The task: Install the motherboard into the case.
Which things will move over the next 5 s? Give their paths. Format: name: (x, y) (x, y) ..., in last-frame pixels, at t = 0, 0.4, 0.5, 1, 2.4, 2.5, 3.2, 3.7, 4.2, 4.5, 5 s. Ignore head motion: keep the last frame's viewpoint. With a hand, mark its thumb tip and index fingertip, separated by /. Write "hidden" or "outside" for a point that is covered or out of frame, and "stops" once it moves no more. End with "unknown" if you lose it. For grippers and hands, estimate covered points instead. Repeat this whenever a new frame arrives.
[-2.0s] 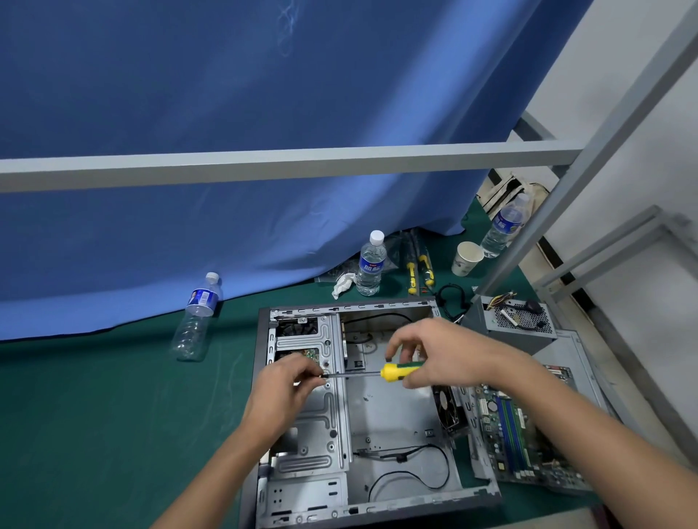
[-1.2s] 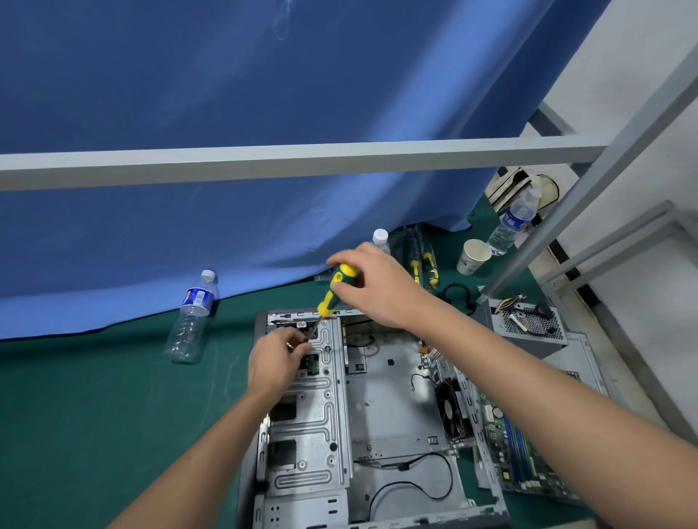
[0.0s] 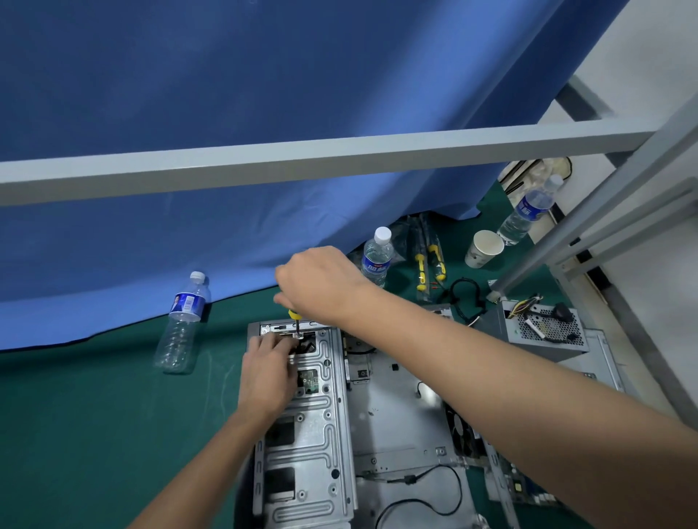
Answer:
yellow and green screwdriver: (294, 314) (294, 313) (296, 324) hidden (295, 311) (294, 307) (289, 314) (294, 317) (291, 313) (282, 317) (278, 303)
left hand: (285, 361)/(293, 339) (293, 377)/(291, 342) stops
right hand: (278, 287)/(295, 285) (278, 289)/(287, 280) (275, 288)/(288, 280) (274, 286)/(284, 286) (272, 294)/(289, 280) (298, 302)/(277, 287) (283, 291)/(281, 285) (279, 294)/(294, 290) (283, 303)/(294, 286) (263, 304)/(280, 285) (267, 303)/(283, 287)

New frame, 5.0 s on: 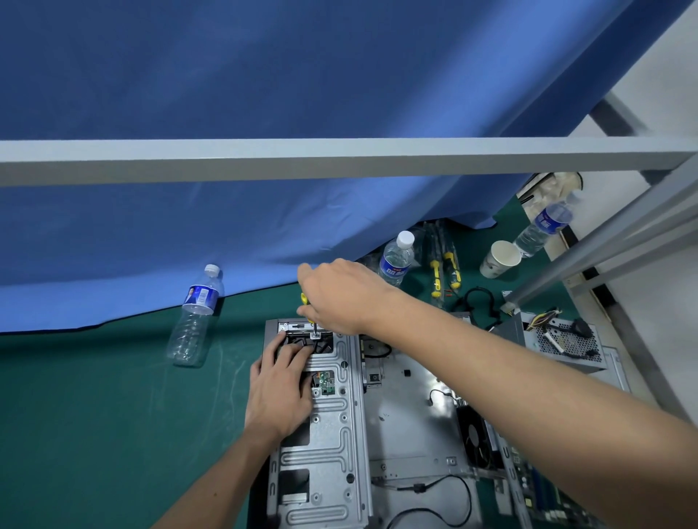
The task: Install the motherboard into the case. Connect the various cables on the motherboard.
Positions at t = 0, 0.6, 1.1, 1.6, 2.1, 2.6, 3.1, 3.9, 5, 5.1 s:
yellow and green screwdriver: (306, 301) (369, 312) (381, 438) (320, 426) (316, 421) stops
green motherboard with CPU fan: (549, 493) (549, 493) (549, 493) (549, 493) (549, 493) outside outside outside (574, 513) (537, 488)
left hand: (307, 380)/(310, 350) (306, 379)/(309, 348) (380, 429)/(387, 447) (327, 433)/(317, 445) (392, 479)/(365, 433) (553, 522)/(523, 453) outside/(560, 475) (593, 490)/(603, 507) (398, 443)/(374, 423) (383, 433)/(361, 410)
right hand: (296, 300)/(314, 284) (371, 302)/(386, 297) (380, 476)/(392, 459) (439, 473)/(435, 448) (459, 482)/(449, 455) (572, 473)/(577, 440) (601, 501)/(577, 441) outside/(644, 449) (481, 457)/(448, 368) (462, 442)/(436, 357)

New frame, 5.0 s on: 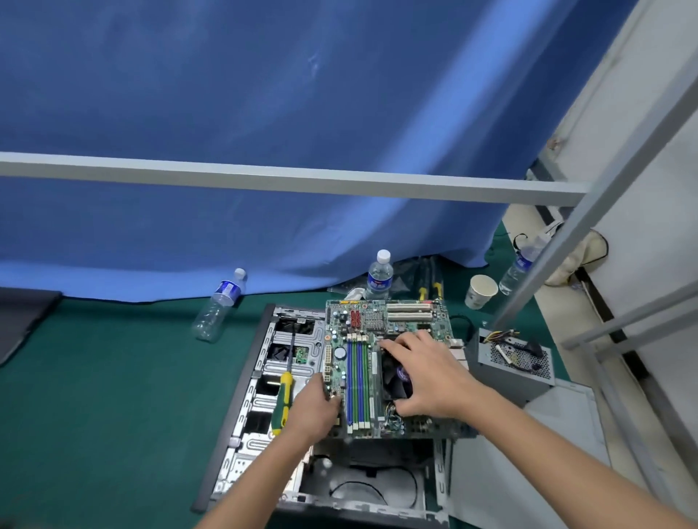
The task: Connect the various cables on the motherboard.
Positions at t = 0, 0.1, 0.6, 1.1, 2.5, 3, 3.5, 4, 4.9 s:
green motherboard with CPU fan: (390, 369) (386, 367) (373, 366) stops
black cable with white tag: (373, 470) (373, 470) (373, 470) (373, 470) (373, 470) (373, 470) (358, 467) (368, 469) (374, 434)
left hand: (338, 393)/(326, 380) (331, 387)/(320, 372) (332, 369)/(314, 359) (331, 365)/(315, 359) (319, 373)/(316, 365) (321, 377)/(317, 359) (305, 400)/(326, 346) (312, 398)/(325, 350) (378, 400)/(382, 422)
right hand: (393, 402)/(381, 334) (383, 392)/(377, 329) (372, 387)/(370, 328) (373, 390)/(370, 329) (377, 393)/(375, 331) (374, 383)/(379, 335) (364, 485)/(362, 469) (365, 473)/(377, 475) (377, 440)/(372, 432)

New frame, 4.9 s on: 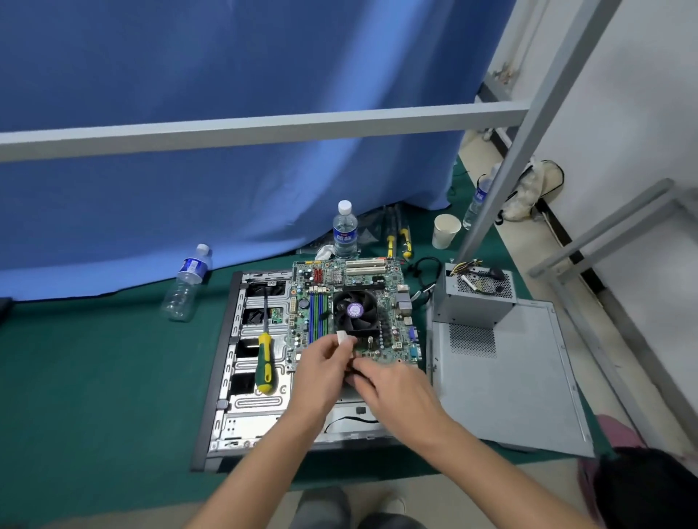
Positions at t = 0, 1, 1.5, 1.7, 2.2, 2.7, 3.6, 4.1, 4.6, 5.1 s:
green motherboard with CPU fan: (352, 311) (352, 311) (352, 311) (352, 311) (352, 311) (347, 313) (353, 347) (354, 348) (354, 348) (344, 347)
black cable with white tag: (351, 369) (307, 305) (320, 298) (326, 305) (316, 305) (311, 321) (276, 348) (308, 366) (270, 362) (266, 381)
left hand: (351, 338)/(357, 357) (301, 265)/(311, 268) (312, 242)/(324, 256) (320, 247)/(329, 238) (328, 238)/(342, 238) (305, 244)/(320, 263) (303, 289)/(312, 307) (318, 284)/(323, 302) (301, 262)/(304, 260) (286, 297)/(290, 296)
right hand: (354, 373)/(349, 368) (312, 298)/(310, 285) (312, 301)/(319, 288) (324, 295)/(322, 287) (328, 287)/(324, 282) (351, 338)/(346, 281) (355, 378)/(349, 315) (326, 292)/(319, 286) (324, 282)/(322, 287) (328, 346)/(356, 329)

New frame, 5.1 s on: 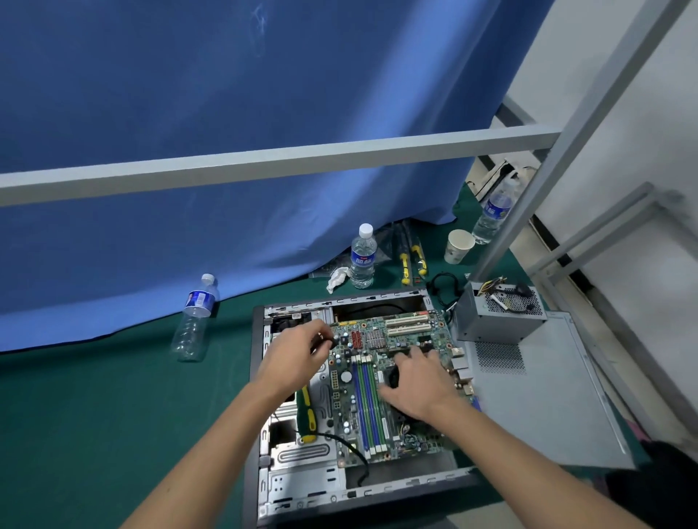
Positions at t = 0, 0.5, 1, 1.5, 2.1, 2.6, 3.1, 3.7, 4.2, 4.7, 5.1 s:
black cable with white tag: (322, 435) (331, 435) (336, 431) (344, 422) (332, 414) (330, 419) (338, 429) (332, 422) (329, 425) (327, 422) (331, 419)
left hand: (329, 337)/(333, 336) (337, 346)/(335, 346) (328, 342)/(334, 336) (336, 330)/(340, 330) (328, 326)/(334, 321) (319, 325)/(324, 322) (327, 335)/(336, 333) (329, 327)/(337, 331) (319, 325)/(324, 322) (329, 325)/(329, 320) (333, 328)/(336, 323)
right hand: (375, 386)/(398, 362) (386, 392)/(404, 376) (376, 374)/(392, 360) (384, 354)/(384, 355) (389, 352)/(386, 358) (389, 355)/(387, 364) stops

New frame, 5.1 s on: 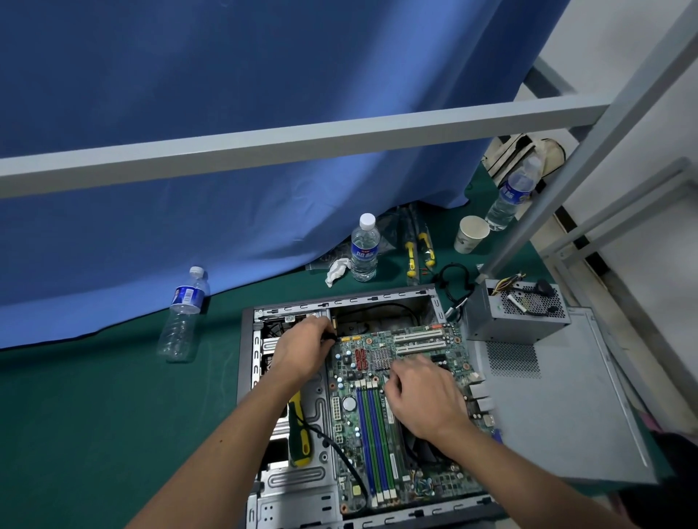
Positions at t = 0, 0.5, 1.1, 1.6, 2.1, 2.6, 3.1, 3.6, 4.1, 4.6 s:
black cable with white tag: (326, 438) (326, 430) (328, 427) (330, 423) (331, 420) (333, 413) (336, 415) (367, 433) (356, 426) (344, 425)
left hand: (330, 335)/(333, 328) (334, 331)/(339, 325) (333, 333)/(336, 329) (340, 331)/(341, 325) (334, 332)/(340, 328) (337, 330)/(339, 328) (331, 333)/(335, 332) (332, 321)/(332, 320) (329, 328)/(339, 326) (324, 331)/(338, 327)

